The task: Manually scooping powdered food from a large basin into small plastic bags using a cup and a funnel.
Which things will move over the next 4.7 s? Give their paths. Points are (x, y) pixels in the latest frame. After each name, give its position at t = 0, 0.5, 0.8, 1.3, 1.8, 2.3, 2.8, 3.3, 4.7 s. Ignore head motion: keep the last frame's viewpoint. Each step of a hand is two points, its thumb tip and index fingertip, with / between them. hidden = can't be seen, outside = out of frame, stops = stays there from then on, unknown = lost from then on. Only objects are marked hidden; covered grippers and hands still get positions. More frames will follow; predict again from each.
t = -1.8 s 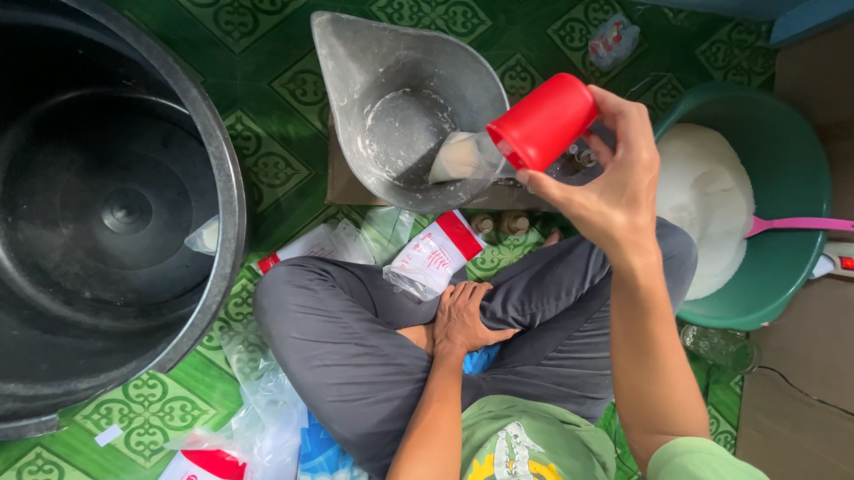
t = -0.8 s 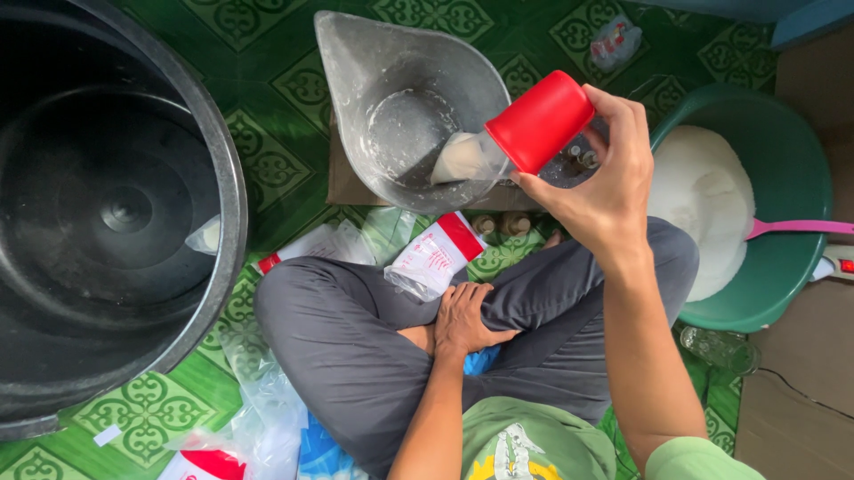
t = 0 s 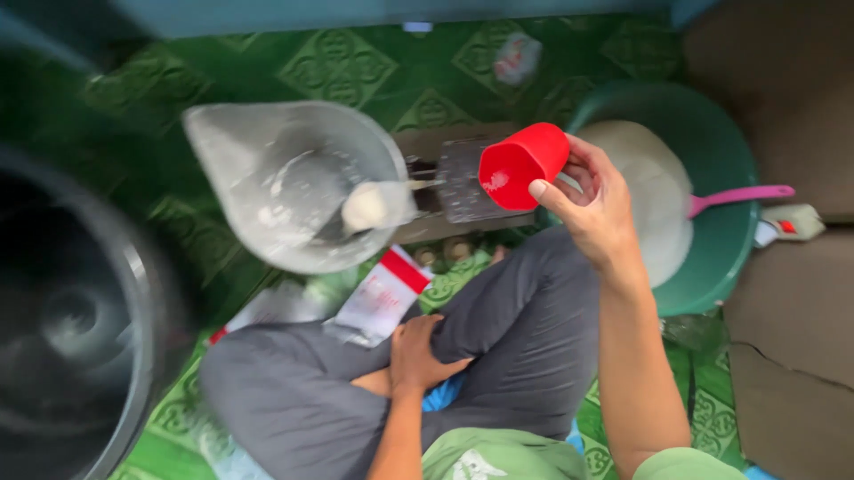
red plastic cup: (524, 165) (700, 192) (689, 196) (679, 208) (669, 207) (677, 217) (685, 223) (708, 208) (392, 179)
right hand: (524, 187)/(556, 138) (684, 206)/(735, 193) (661, 224)/(725, 190) (672, 215)/(704, 214) (651, 214)/(692, 213) (672, 230)/(703, 221) (694, 238)/(708, 225) (725, 223)/(735, 205) (399, 221)/(422, 144)

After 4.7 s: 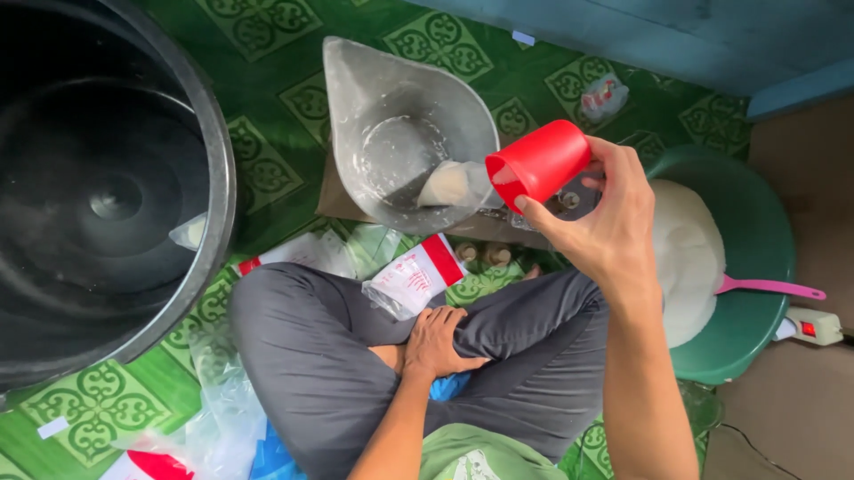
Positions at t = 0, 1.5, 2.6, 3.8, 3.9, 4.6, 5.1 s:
red plastic cup: (538, 164) (519, 156) (522, 155) (524, 150) (519, 152) (509, 150) (535, 157)
right hand: (528, 204)/(580, 142) (505, 201)/(556, 133) (509, 205)/(559, 131) (511, 202)/(562, 126) (508, 204)/(559, 125) (499, 201)/(551, 122) (524, 193)/(576, 138)

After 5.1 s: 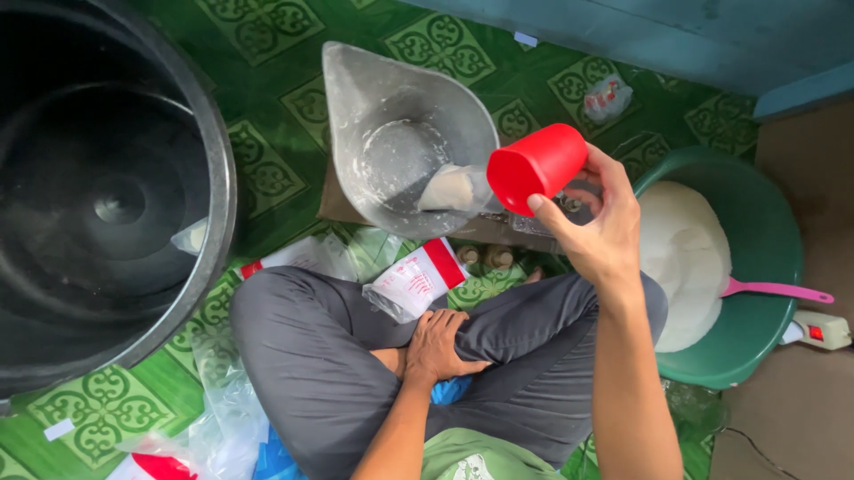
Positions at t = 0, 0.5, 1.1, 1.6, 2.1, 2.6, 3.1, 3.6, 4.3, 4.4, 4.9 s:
red plastic cup: (536, 167) (656, 201) (753, 288) (750, 305) (734, 296) (737, 303) (754, 306) (799, 260) (612, 162) (590, 161) (533, 157)
left hand: (488, 366)/(467, 320) (492, 363)/(477, 314) (499, 364)/(485, 315) (486, 369)/(469, 315) (486, 368)/(469, 316) (487, 368)/(472, 317) (490, 364)/(476, 316) (501, 363)/(487, 315) (489, 360)/(471, 316) stops
right hand: (525, 203)/(578, 148) (651, 220)/(685, 195) (732, 295)/(781, 301) (727, 306)/(779, 316) (731, 307)/(761, 314) (742, 314)/(757, 316) (764, 317)/(773, 321) (819, 278)/(833, 266) (616, 182)/(665, 145) (585, 186)/(639, 139) (514, 193)/(578, 130)

